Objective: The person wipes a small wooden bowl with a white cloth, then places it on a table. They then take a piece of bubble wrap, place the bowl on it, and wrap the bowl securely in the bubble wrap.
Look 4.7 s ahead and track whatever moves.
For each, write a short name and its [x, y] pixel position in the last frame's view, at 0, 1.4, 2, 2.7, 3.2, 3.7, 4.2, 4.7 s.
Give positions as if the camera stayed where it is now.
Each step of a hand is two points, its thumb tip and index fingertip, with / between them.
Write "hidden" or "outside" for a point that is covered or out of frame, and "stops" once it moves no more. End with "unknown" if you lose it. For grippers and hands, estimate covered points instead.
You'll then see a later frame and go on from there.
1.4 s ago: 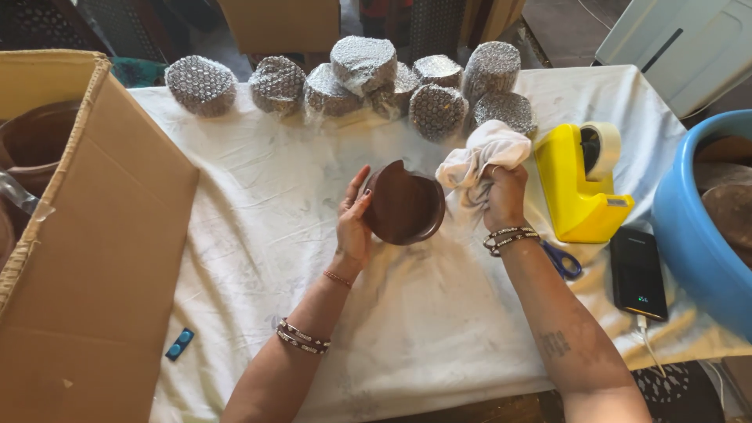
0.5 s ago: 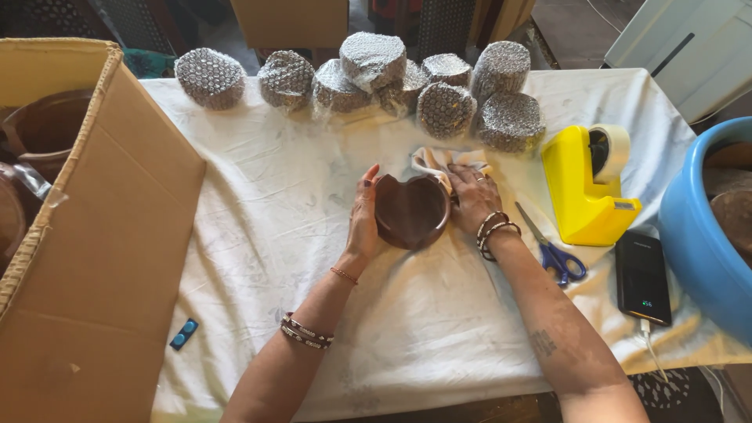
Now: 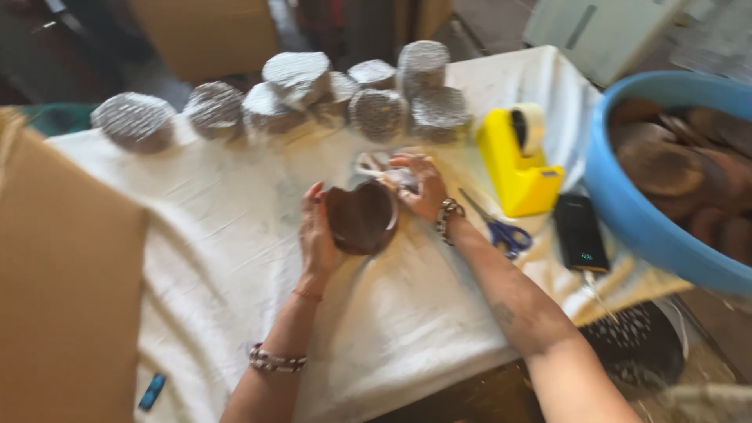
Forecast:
white cloth: [385, 169] [416, 176] stops
carved wooden coaster: [662, 168] [645, 154] [360, 210] [360, 212] [360, 212] [360, 212] hidden hidden
dark plain wooden coaster: hidden hidden [646, 178] [646, 178] [672, 151] [396, 185] [364, 208] [364, 208]
left hand: [318, 198]/[322, 184] [337, 202]/[327, 183] [327, 197]/[327, 181] [330, 199]/[328, 184] [334, 198]/[331, 182] [331, 198]/[331, 183] [341, 202]/[330, 183] [342, 203]/[331, 183]
right hand: [405, 192]/[394, 163] [639, 181]/[678, 147] [385, 237]/[374, 213] [624, 174]/[633, 139] [666, 139]/[683, 122] [411, 167]/[408, 155] [457, 192]/[457, 175] [635, 196]/[657, 156]

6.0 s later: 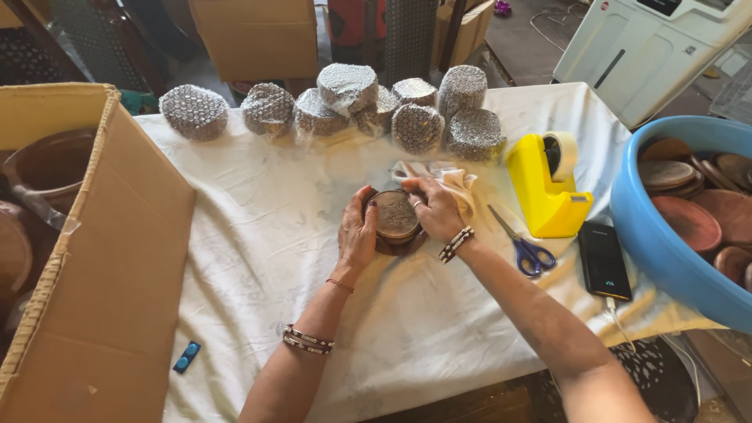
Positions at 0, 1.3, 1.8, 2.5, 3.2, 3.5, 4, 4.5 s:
notched wooden bowl: [396, 224] [395, 221] [389, 205] [388, 204] [394, 204] [399, 210] [401, 221] [401, 221]
light brown wooden coaster: [395, 214] [392, 213] [387, 200] [386, 197] [392, 195] [397, 201] stops
bubble wrap sheet: hidden outside outside outside outside [219, 271] [335, 265] [351, 251]
clear plastic wrap scrap: hidden hidden hidden hidden hidden outside [213, 350] [263, 360]
left hand: [373, 204]/[368, 188] [366, 200]/[356, 184] [378, 289]/[360, 251] outside outside [284, 279]/[261, 265] [377, 283]/[365, 280] [241, 383]/[221, 378]
right hand: [409, 200]/[402, 187] [409, 196]/[403, 178] [414, 170]/[400, 168] [407, 175]/[400, 168] [414, 178]/[409, 166] [418, 183]/[415, 171] [373, 264]/[360, 240] [394, 251]/[369, 239]

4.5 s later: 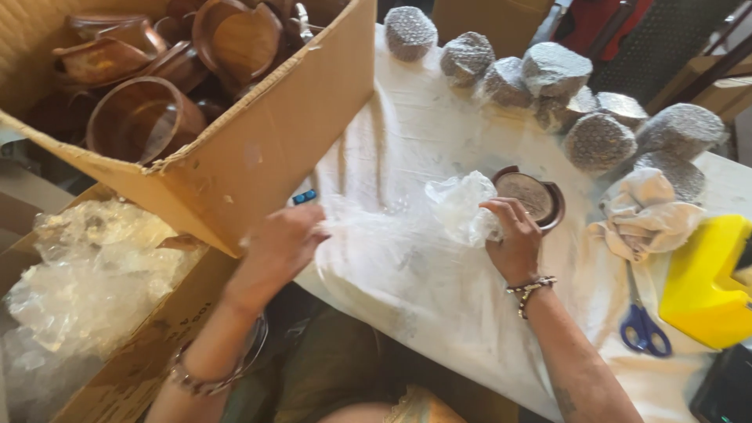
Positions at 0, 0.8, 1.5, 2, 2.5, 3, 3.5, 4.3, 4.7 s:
notched wooden bowl: [528, 201] [528, 201] [528, 201] [528, 201] [528, 201] [552, 202] [572, 198] stops
light brown wooden coaster: [525, 195] [525, 195] [525, 195] [525, 195] [525, 195] [556, 197] [576, 193] stops
bubble wrap sheet: [462, 207] [458, 209] [489, 204] [486, 198] [471, 181] [477, 163] [507, 168] [508, 177] [495, 190]
clear plastic wrap scrap: [353, 231] [95, 284] hidden hidden hidden hidden hidden hidden hidden
left hand: [331, 235]/[322, 222] [162, 265]/[151, 262] [389, 210]/[388, 175] [457, 153]/[460, 141] [432, 131]/[435, 125] [440, 145]/[442, 137] [482, 193]/[486, 168] [481, 196]/[489, 173] [478, 181]/[470, 183]
right hand: [498, 232]/[485, 205] [492, 232]/[478, 204] [522, 203]/[526, 192] [522, 208]/[544, 192] [495, 210]/[550, 181] [511, 217]/[525, 186] [496, 198]/[504, 187] [500, 204]/[502, 184] [509, 200]/[514, 191]

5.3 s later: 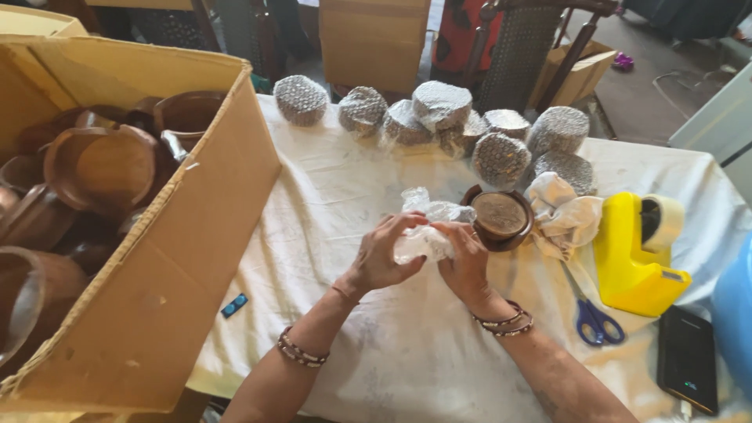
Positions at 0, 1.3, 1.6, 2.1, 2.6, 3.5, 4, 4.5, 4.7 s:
left hand: [420, 258]/[422, 220] [401, 218]/[403, 235] [415, 244]/[419, 223] [420, 242]/[413, 206] [399, 227]/[408, 219] [410, 240]/[414, 231] [402, 227]/[408, 218] [421, 248]/[421, 227] [419, 247]/[420, 229]
right hand: [446, 251]/[436, 224] [422, 245]/[429, 222] [440, 242]/[441, 230] [434, 235]/[440, 231] [439, 233]/[441, 223] [429, 241]/[435, 234] [435, 235]/[440, 231] [434, 242]/[438, 224] [435, 242]/[440, 230]

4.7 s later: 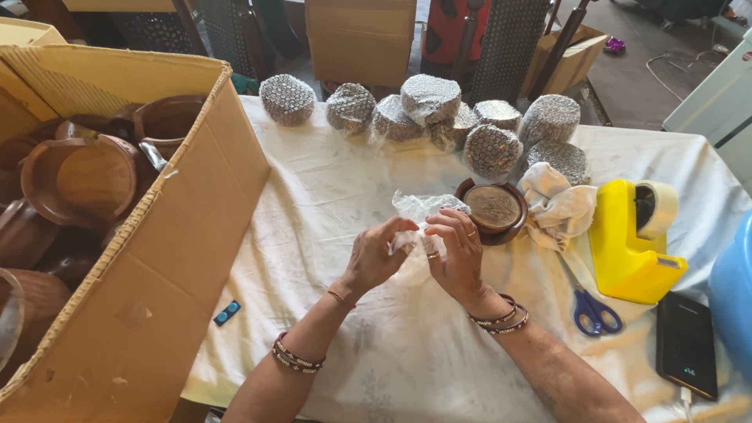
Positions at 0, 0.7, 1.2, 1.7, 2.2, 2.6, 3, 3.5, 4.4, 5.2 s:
bubble wrap sheet: [418, 228] [342, 173] [370, 198] [372, 199] [383, 206] [384, 202] [385, 198] [371, 200] [389, 204] [381, 201]
left hand: [411, 245]/[411, 226] [364, 213]/[358, 206] [405, 237]/[405, 215] [399, 230]/[400, 199] [411, 245]/[418, 215] [410, 242]/[413, 220] [399, 233]/[398, 232] [402, 222]/[396, 211] [431, 248]/[421, 248] [412, 239]/[415, 228]
right hand: [427, 238]/[431, 226] [408, 260]/[422, 232] [433, 236]/[471, 189] [424, 240]/[423, 221] [433, 232]/[433, 227] [434, 229]/[434, 227] [439, 226]/[437, 224] [436, 243]/[430, 227] [463, 227]/[456, 212] [433, 233]/[430, 226]

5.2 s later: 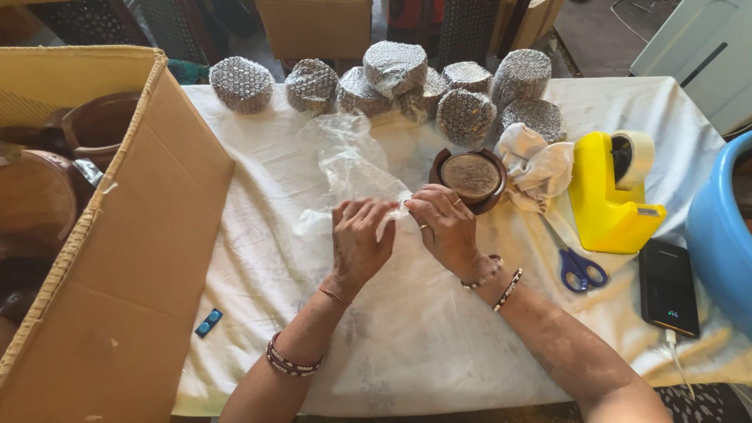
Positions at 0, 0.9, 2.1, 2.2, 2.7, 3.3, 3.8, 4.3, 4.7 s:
bubble wrap sheet: [355, 182] [367, 188] [371, 185] [374, 182] [388, 187] [395, 178] [388, 183] [389, 182] [397, 178]
left hand: [392, 218]/[394, 207] [401, 224]/[389, 242] [352, 197]/[365, 194] [335, 191]/[345, 184] [405, 236]/[377, 199] [382, 217]/[379, 202] [370, 209]/[368, 206] [367, 202]/[360, 202] [381, 204]/[372, 203]
right hand: [413, 210]/[408, 203] [438, 189]/[438, 190] [424, 210]/[416, 196] [428, 206]/[425, 192] [434, 201]/[434, 186] [402, 219]/[411, 195] [407, 220]/[410, 214] [405, 218]/[418, 175] [430, 210]/[466, 161]

